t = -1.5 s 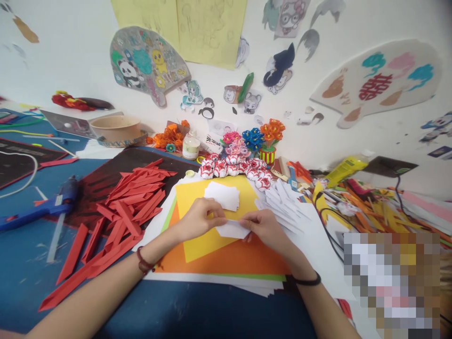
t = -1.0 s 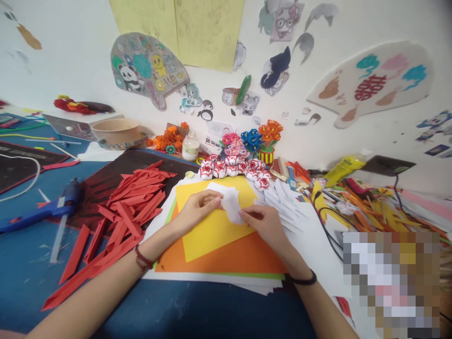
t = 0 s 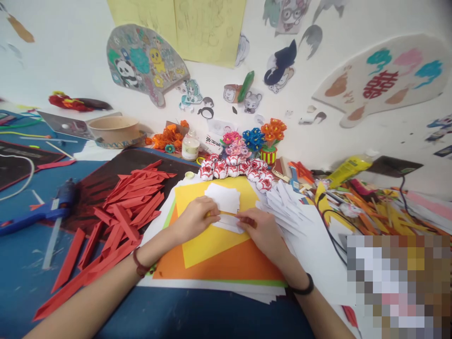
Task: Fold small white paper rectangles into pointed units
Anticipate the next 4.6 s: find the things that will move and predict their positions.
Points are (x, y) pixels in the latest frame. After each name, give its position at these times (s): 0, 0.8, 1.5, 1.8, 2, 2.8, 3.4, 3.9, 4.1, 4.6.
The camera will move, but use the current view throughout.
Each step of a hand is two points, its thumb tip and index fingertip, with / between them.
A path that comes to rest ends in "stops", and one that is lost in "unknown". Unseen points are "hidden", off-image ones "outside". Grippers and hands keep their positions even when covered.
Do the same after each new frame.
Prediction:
left hand: (220, 216)/(216, 219) (219, 214)/(223, 220) (225, 224)/(223, 222) (225, 224)/(222, 223) (224, 225)/(222, 224) (225, 226)/(222, 226) (226, 226)/(220, 227) (224, 223)/(221, 223) (222, 222)/(221, 227) (225, 223)/(221, 228)
right hand: (239, 222)/(235, 219) (241, 218)/(240, 228) (240, 220)/(238, 228) (236, 223)/(232, 224) (238, 223)/(233, 224) (236, 224)/(234, 226) (235, 222)/(231, 224) (236, 222)/(231, 225) (236, 222)/(230, 226) (239, 220)/(231, 228)

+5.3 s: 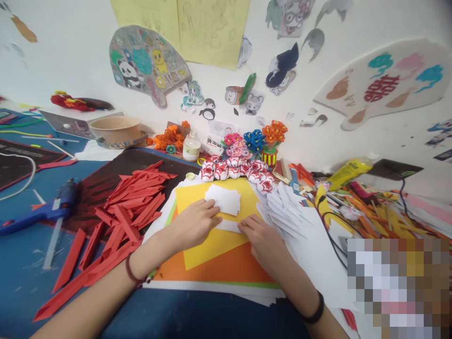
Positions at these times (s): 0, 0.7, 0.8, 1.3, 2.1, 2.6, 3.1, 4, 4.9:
white paper rectangle: (228, 226) (228, 227) (229, 225) (224, 225) (226, 230) (228, 235) (229, 234) (231, 237) (267, 216)
left hand: (215, 224)/(215, 226) (206, 221)/(211, 230) (207, 221)/(210, 230) (207, 222)/(211, 229) (221, 225)/(218, 225) (224, 227)/(220, 231) (222, 239)/(215, 239) (222, 230)/(223, 238) (215, 210)/(213, 210)
right hand: (257, 233)/(238, 233) (257, 238)/(241, 239) (251, 227)/(241, 232) (232, 224)/(231, 223) (232, 228)/(231, 228) (237, 229)/(236, 237) (242, 237)/(235, 238) (238, 233)/(235, 240) (266, 213)/(263, 203)

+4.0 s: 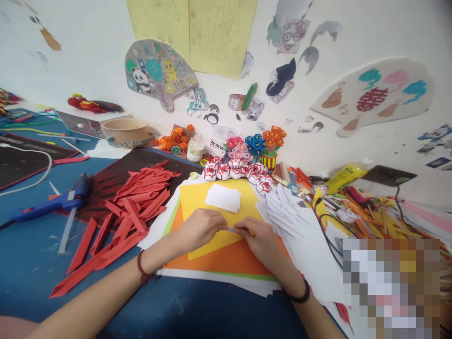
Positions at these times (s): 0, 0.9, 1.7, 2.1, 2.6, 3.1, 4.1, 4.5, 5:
white paper rectangle: (231, 230) (266, 212) hidden hidden hidden hidden hidden hidden hidden
white paper rectangle: hidden (224, 198) (229, 216) (229, 228) (232, 229) (224, 225) stops
left hand: (223, 223)/(224, 231) (216, 206)/(215, 206) (221, 220)/(214, 224) (218, 222)/(222, 229) (222, 230)/(230, 226) (219, 240)/(229, 230) stops
right hand: (238, 226)/(235, 233) (265, 209)/(262, 201) (235, 227)/(233, 230) (241, 226)/(234, 234) (239, 224)/(235, 231) (239, 223)/(234, 230) (244, 246)/(230, 232) stops

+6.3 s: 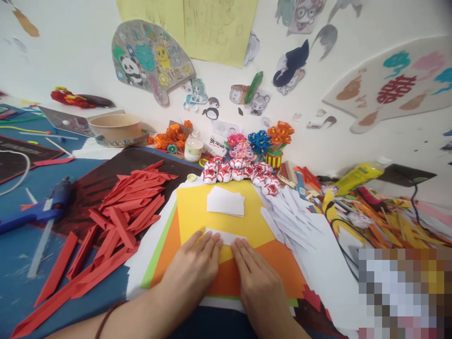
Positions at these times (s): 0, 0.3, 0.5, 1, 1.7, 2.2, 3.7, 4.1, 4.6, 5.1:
white paper rectangle: (226, 237) (225, 237) (225, 238) (226, 237) (224, 238) (225, 237) (236, 243) (239, 245) (231, 223) (236, 216)
left hand: (211, 254)/(221, 241) (203, 251)/(210, 236) (200, 249)/(202, 235) (214, 257)/(228, 244) (194, 253)/(206, 238) (204, 264)/(217, 246) (225, 244)/(224, 244) (227, 247)/(228, 247) (227, 221)/(233, 221) (235, 210)/(235, 204)
right hand: (252, 266)/(234, 246) (250, 264)/(233, 245) (250, 263)/(233, 246) (249, 262)/(234, 246) (250, 263)/(234, 246) (239, 259)/(224, 241) (266, 245)/(248, 239) (263, 238)/(248, 231) (244, 237)/(233, 224) (233, 219)/(231, 210)

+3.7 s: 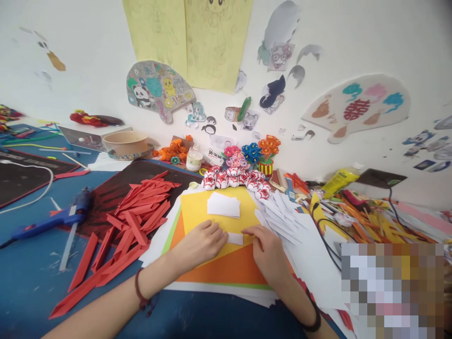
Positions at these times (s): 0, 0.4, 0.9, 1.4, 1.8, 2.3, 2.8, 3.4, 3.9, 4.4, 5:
white paper rectangle: (232, 238) (235, 240) (228, 220) (232, 214) (232, 218) (230, 230) (228, 238) (226, 240) (227, 243) (228, 245) (228, 247)
left hand: (224, 240)/(223, 240) (225, 241)/(226, 242) (224, 218)/(229, 219) (230, 209)/(231, 205) (232, 210)/(233, 212) (224, 212)/(223, 213) (223, 224)/(228, 219) (229, 220)/(226, 221) (229, 223)/(224, 224) (229, 221)/(226, 225) (227, 218)/(224, 226)
right hand: (258, 239)/(243, 235) (255, 233)/(243, 228) (238, 229)/(229, 221) (229, 216)/(228, 210) (230, 222)/(227, 215) (230, 220)/(229, 227) (225, 227)/(229, 238) (225, 230)/(224, 236) (225, 230)/(230, 243) stops

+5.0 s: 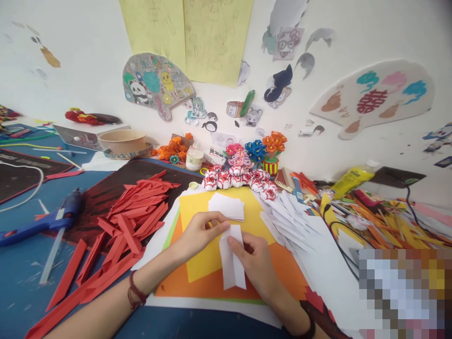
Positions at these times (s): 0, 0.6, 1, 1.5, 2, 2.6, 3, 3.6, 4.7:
white paper rectangle: (232, 257) (232, 256) (234, 255) (232, 259) (241, 215) (239, 209) (242, 211) (237, 214) (248, 219)
left hand: (231, 223)/(227, 232) (231, 223)/(225, 234) (231, 229)/(225, 238) (232, 228)/(222, 236) (224, 212)/(218, 221) (231, 223)/(224, 235) (233, 229)/(234, 230) (220, 229)/(234, 238) (230, 224)/(228, 233)
right hand: (229, 237)/(236, 255) (229, 236)/(236, 254) (232, 236)/(238, 253) (228, 238)/(238, 256) (245, 227)/(236, 231) (235, 229)/(230, 238) (241, 226)/(243, 241) (238, 229)/(239, 242) (232, 233)/(230, 237)

